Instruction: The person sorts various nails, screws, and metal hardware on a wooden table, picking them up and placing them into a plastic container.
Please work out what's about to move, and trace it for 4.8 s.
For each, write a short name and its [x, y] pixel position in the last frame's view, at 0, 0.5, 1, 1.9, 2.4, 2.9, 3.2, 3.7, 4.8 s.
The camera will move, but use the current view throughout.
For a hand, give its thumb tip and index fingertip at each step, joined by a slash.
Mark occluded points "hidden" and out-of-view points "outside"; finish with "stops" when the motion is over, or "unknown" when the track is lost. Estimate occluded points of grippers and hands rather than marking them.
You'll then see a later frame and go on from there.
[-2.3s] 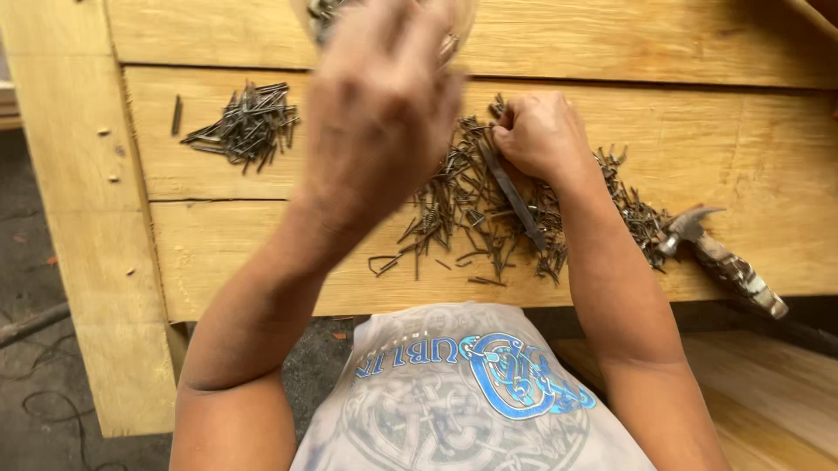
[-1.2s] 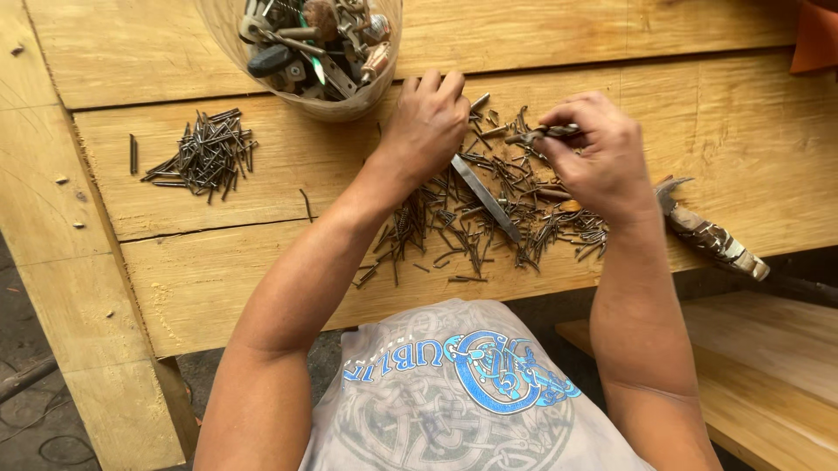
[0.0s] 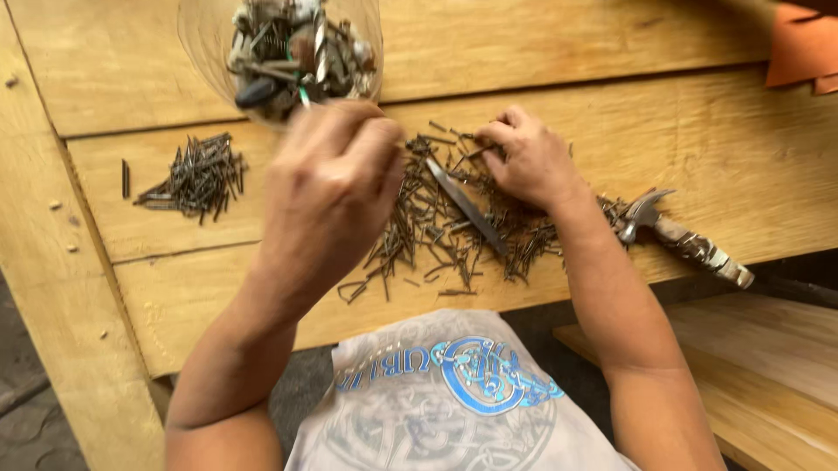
left hand: [383, 142]/[373, 141] [378, 247]/[365, 215] [379, 223]/[384, 209] [371, 213]/[373, 199] [308, 104]/[303, 91] [371, 229]/[367, 217] [382, 198]/[388, 196] [370, 182]/[369, 177] [330, 111]/[326, 113]

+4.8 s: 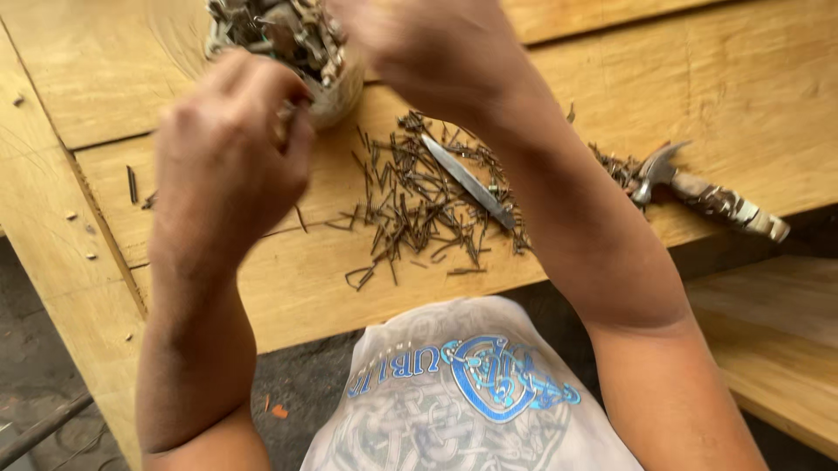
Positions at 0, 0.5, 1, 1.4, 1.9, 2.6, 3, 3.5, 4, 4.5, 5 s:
clear plastic container of hardware: [275, 39] [275, 39] [275, 39] [275, 39] [275, 39] [275, 39] [275, 39] [275, 39] [245, 223] [55, 327] [208, 301]
claw hammer with taped handle: [710, 196] [710, 196] [710, 196] [710, 196] [710, 196] [696, 243] [682, 254] [699, 230] [694, 204] [695, 181] [695, 181]
left hand: [307, 99]/[303, 101] [437, 95]/[436, 91] [413, 114]/[419, 110] [400, 136]/[399, 134] [290, 170]/[283, 144] [473, 273]/[457, 209] [485, 215]/[480, 171] [302, 130]/[301, 137] [238, 280]/[236, 282] [231, 344]/[180, 304] [245, 326]/[222, 244]
right hand: [380, 13]/[377, 14] [487, 122]/[497, 123] [460, 133]/[471, 138] [459, 120]/[463, 125] [390, 85]/[392, 14] [686, 276]/[717, 259] [667, 287]/[700, 269] [673, 250]/[695, 237] [676, 205]/[703, 198] [387, 246]/[393, 172] [390, 311]/[370, 237]

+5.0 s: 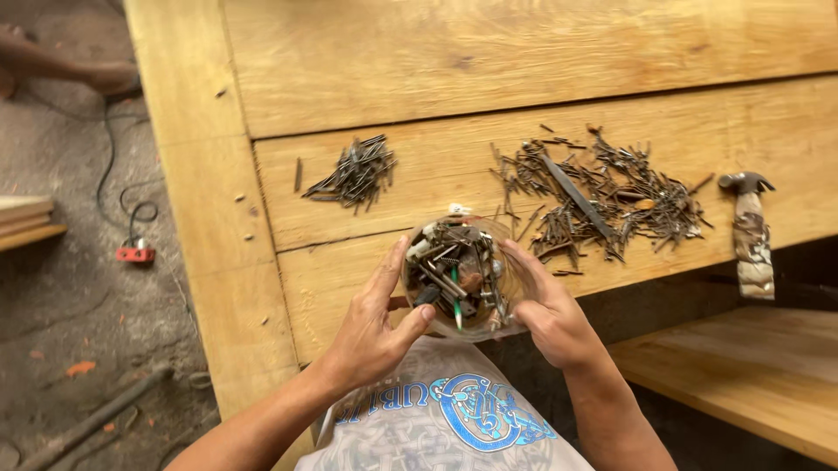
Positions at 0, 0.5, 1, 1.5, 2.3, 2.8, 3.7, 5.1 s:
clear plastic container of hardware: [461, 277] [670, 335] [662, 370] [628, 348] [613, 338] [609, 335] [615, 348] [592, 344]
flat pointed metal file: [579, 198] [579, 198] [629, 229] [557, 223] [525, 248] [531, 261] [531, 261] [513, 251]
large pile of rusty nails: [600, 196] [600, 196] [639, 208] [626, 193] [611, 195] [605, 207] [622, 203] [647, 206]
left hand: [430, 306]/[405, 233] [566, 181]/[560, 145] [594, 248]/[589, 208] [583, 274]/[602, 246] [540, 271]/[547, 216] [501, 255]/[504, 232] [483, 255]/[479, 209] [495, 256]/[497, 247]
right hand: [522, 311]/[506, 246] [686, 401]/[708, 339] [650, 428]/[672, 388] [617, 401]/[634, 361] [614, 396]/[629, 354] [609, 389]/[623, 347] [617, 405]/[636, 361] [597, 397]/[607, 351]

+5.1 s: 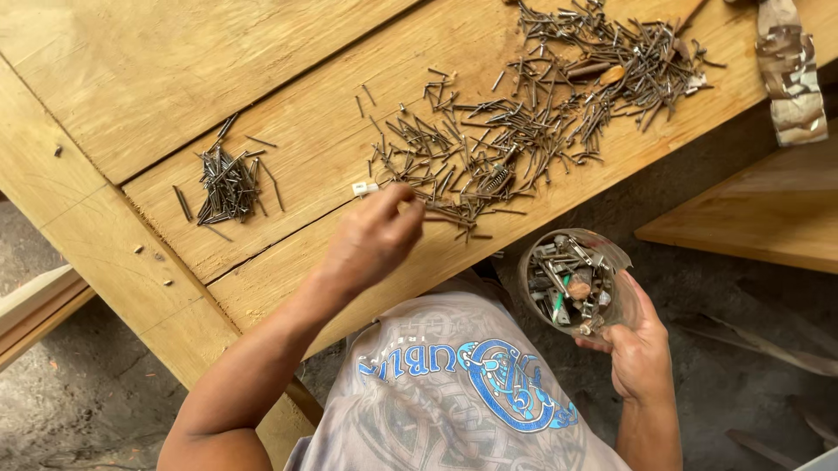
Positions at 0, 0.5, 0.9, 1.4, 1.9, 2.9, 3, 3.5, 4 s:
clear plastic container of hardware: [574, 280] [554, 276] [544, 277] [546, 274] [543, 278] [537, 285] [540, 281] [511, 256] [527, 240]
flat pointed metal file: [426, 209] [375, 147] [257, 56] [289, 32] stops
large pile of rusty nails: [537, 115] [537, 115] [537, 115] [537, 115] [537, 115] [537, 115] [537, 115] [618, 103] [625, 113]
left hand: [420, 216]/[421, 204] [366, 154]/[366, 152] [324, 96]/[331, 90] [445, 185]/[443, 181] [390, 210]/[393, 203] [380, 212]/[375, 209] [387, 196]/[378, 182] [513, 195]/[508, 154] [543, 184]/[538, 139]
right hand: [608, 331]/[619, 272] [589, 323]/[595, 265] [579, 323]/[583, 266] [578, 322]/[584, 265] [576, 324]/[581, 267] [571, 333]/[576, 272] [572, 331]/[579, 272] [536, 285]/[557, 239] [542, 277]/[575, 232]

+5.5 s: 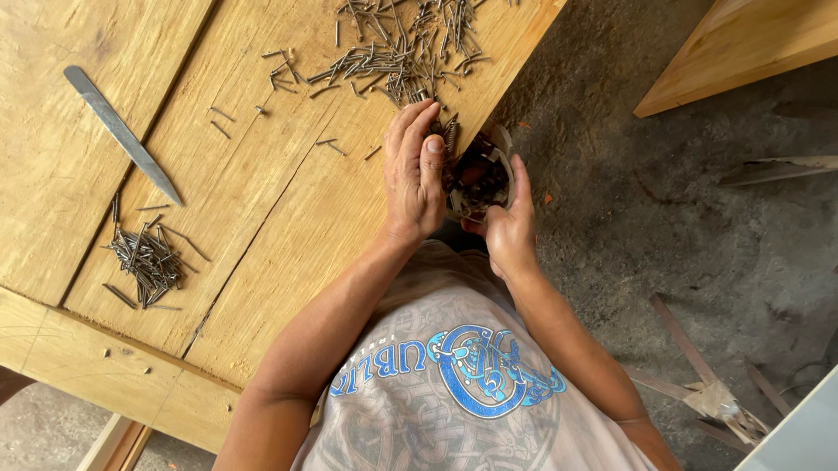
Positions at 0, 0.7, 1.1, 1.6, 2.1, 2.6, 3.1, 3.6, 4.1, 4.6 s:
clear plastic container of hardware: [477, 177] [470, 192] [463, 189] [459, 194] [438, 184] [441, 191] [460, 181] [475, 176] [456, 175] [467, 174]
large pile of rusty nails: [406, 59] [436, 74] [443, 71] [425, 96] [364, 101] [364, 101] [376, 64] [382, 55] [378, 32] [378, 32]
left hand: [434, 138]/[433, 106] [437, 139]/[448, 114] [433, 134]/[441, 99] [420, 134]/[418, 93] [377, 202]/[364, 180] [413, 180]/[391, 140] [448, 146]/[431, 121] [468, 176]/[463, 153] [409, 131]/[406, 106] [442, 148]/[442, 112]
right hand: [489, 217]/[512, 158] [482, 226]/[499, 172] [482, 232]/[497, 177] [480, 228]/[494, 171] [469, 214]/[477, 152] [468, 220]/[477, 158] [473, 216]/[487, 154] stops

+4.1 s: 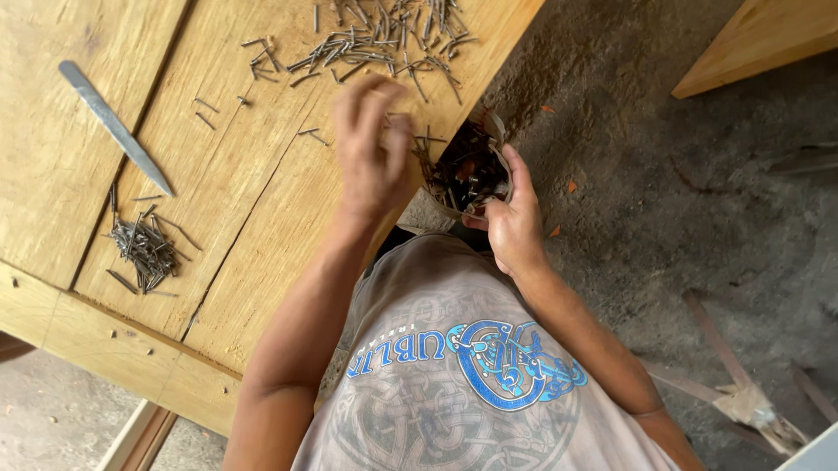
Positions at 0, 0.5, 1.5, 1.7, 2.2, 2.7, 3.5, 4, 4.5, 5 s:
clear plastic container of hardware: [467, 167] [479, 166] [455, 182] [459, 182] [464, 179] [463, 180] [458, 178] [461, 172] [460, 177] [463, 182]
large pile of rusty nails: [386, 39] [386, 39] [386, 39] [386, 39] [386, 39] [386, 39] [386, 39] outside [369, 17] [367, 39]
left hand: [416, 122]/[413, 95] [449, 139]/[450, 101] [336, 123]/[284, 84] [405, 162]/[375, 121] [418, 194]/[429, 171] [411, 156]/[386, 114] outside outside [440, 65]/[442, 32] outside
right hand: [488, 203]/[504, 146] [486, 208]/[501, 149] [480, 213]/[486, 152] [483, 212]/[490, 151] [482, 205]/[493, 145] stops

